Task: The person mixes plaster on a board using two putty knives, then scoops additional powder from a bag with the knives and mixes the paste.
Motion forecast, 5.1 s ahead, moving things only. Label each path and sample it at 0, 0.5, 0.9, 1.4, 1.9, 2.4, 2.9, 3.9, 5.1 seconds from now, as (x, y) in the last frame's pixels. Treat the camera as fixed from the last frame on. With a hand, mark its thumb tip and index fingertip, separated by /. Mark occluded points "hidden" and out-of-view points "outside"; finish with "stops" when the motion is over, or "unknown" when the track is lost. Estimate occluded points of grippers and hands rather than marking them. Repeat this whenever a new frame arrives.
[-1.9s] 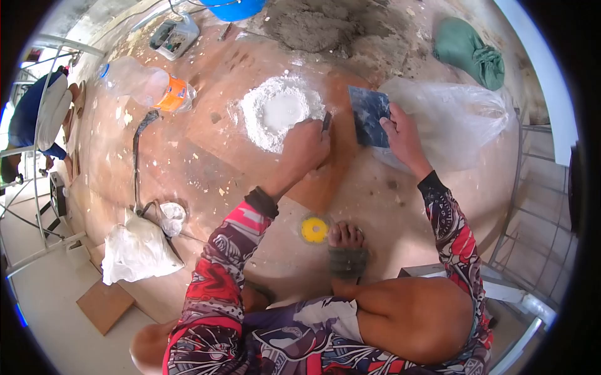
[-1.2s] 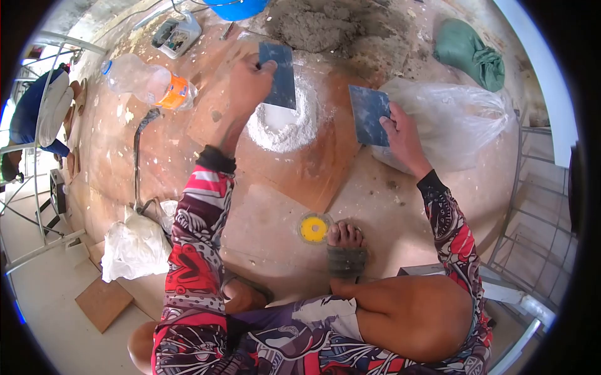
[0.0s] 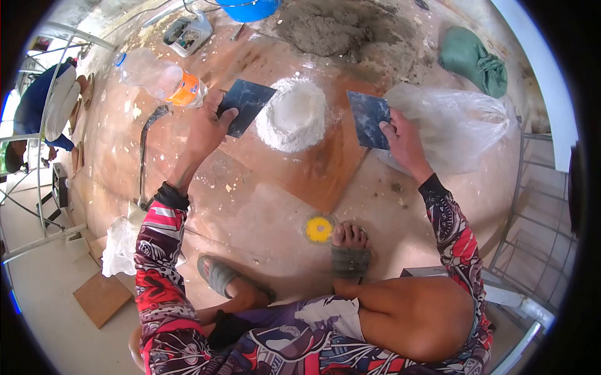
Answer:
blue steel putty knife: (244, 106) (250, 119) (266, 117) (274, 124) (279, 120) (270, 120) (286, 122) (291, 121) (284, 108)
left hand: (235, 109)/(232, 102) (237, 124)/(237, 116) (252, 125)/(248, 120) (255, 131)/(254, 126) (267, 127)/(265, 120) (257, 125)/(250, 121) (276, 124)/(272, 119) (279, 122)/(276, 120) (271, 110)/(272, 105)
right hand: (382, 123)/(385, 114) (390, 121)/(396, 115) (392, 109)/(388, 97) (386, 122)/(383, 109) (381, 127)/(383, 116) (378, 124)/(378, 115) (381, 124)/(381, 115) (378, 122)/(376, 111) (380, 120)/(383, 113)

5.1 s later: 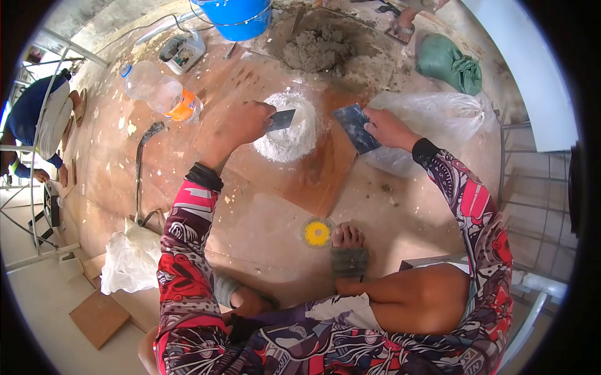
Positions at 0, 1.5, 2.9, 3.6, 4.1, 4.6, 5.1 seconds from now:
blue steel putty knife: (280, 120) (232, 153) (295, 167) (298, 169) (287, 133) (307, 166) (287, 125)
left hand: (268, 122)/(268, 117) (230, 153)/(230, 150) (292, 172)/(294, 171) (296, 177)/(299, 172) (284, 149)/(283, 142) (311, 181)/(311, 174) (297, 141)/(294, 137)

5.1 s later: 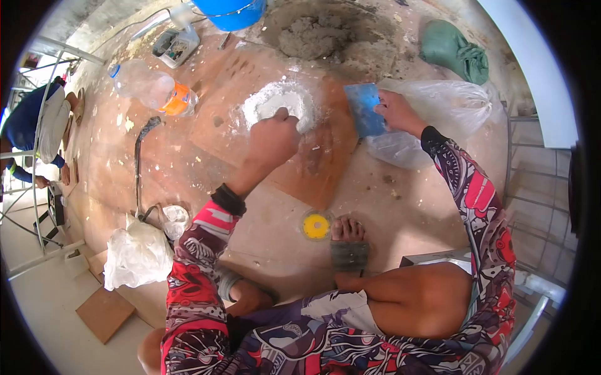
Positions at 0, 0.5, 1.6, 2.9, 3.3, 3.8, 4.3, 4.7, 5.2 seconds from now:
blue steel putty knife: (282, 114) (286, 149) (277, 110) (228, 109) (241, 112) (258, 124) (277, 107) (219, 133) (232, 111)
blue steel putty knife: (365, 110) (365, 111) (366, 109) (347, 119) (350, 117) (352, 116) (354, 114) stops
left hand: (292, 131)/(289, 128) (269, 158)/(276, 150) (266, 112)/(261, 109) (220, 103)/(218, 101) (232, 106)/(235, 105) (249, 117)/(252, 118) (270, 107)/(262, 108) (210, 130)/(212, 128) (225, 105)/(224, 104)
right hand: (376, 108)/(380, 105) (377, 110)/(382, 107) (376, 107)/(381, 105) (358, 118)/(355, 115) (361, 115)/(357, 112) (364, 114)/(360, 112) (366, 112)/(362, 110) stops

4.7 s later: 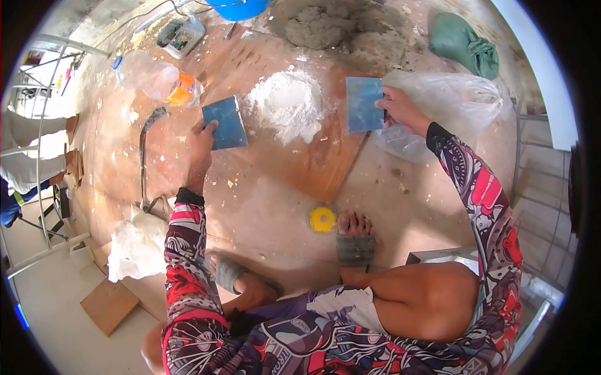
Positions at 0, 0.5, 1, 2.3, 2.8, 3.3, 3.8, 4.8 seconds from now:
blue steel putty knife: (224, 124) (238, 102) (270, 71) (254, 92) (240, 94) (249, 119) (248, 97) (284, 62)
left hand: (215, 121)/(217, 118) (231, 95)/(229, 94) (266, 64)/(267, 55) (250, 81)/(248, 79) (235, 89)/(231, 87) (241, 114)/(240, 118) (244, 91)/(241, 90) (282, 52)/(289, 45)

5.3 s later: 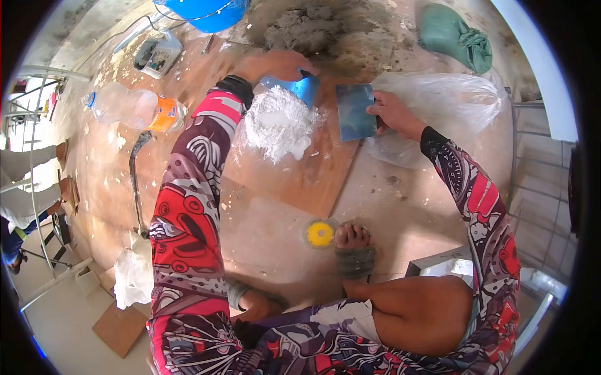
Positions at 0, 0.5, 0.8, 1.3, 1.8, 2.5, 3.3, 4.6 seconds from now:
blue steel putty knife: (293, 89) (263, 105) (248, 109) (229, 136) (248, 107) (268, 175) (229, 133) (232, 106)
blue steel putty knife: (356, 112) (352, 110) (351, 109) (350, 107) (349, 108) (351, 105) (350, 106) (306, 95)
left hand: (299, 79)/(314, 73) (248, 102)/(254, 95) (235, 114)/(240, 105) (219, 134)/(221, 132) (243, 99)/(239, 94) (260, 179)/(259, 174) (218, 126)/(221, 129) (228, 94)/(224, 87)
right hand: (367, 108)/(365, 107) (365, 107)/(360, 104) (363, 106)/(359, 102) (364, 104)/(360, 100) (362, 105)/(357, 100) (363, 104)/(360, 100) (363, 103)/(357, 98) (317, 92)/(323, 92)

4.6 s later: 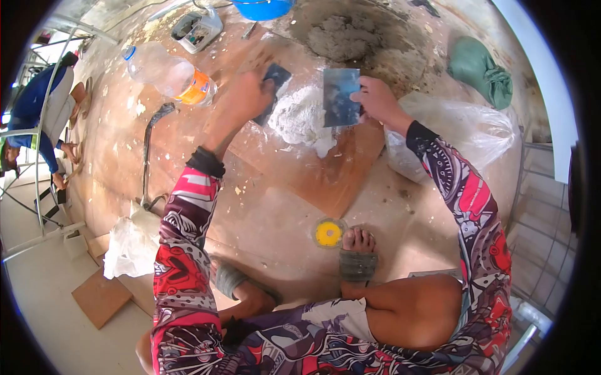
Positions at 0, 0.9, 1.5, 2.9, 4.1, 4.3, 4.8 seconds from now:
blue steel putty knife: (272, 92) (278, 117) (250, 131) (251, 144) (271, 157) (291, 147) (290, 101)
blue steel putty knife: (341, 97) (322, 95) (358, 110) (348, 99) (353, 114) (345, 117) (326, 93)
left hand: (272, 80)/(268, 73) (272, 105)/(265, 111) (240, 125)/(241, 125) (236, 139)/(231, 143) (259, 155)/(262, 154) (279, 147)/(280, 145) (294, 105)/(286, 105)
right hand: (351, 96)/(355, 97) (331, 87)/(332, 88) (370, 110)/(370, 109) (353, 89)/(348, 84) (363, 114)/(364, 110) (353, 115)/(349, 103) (337, 94)/(339, 86)

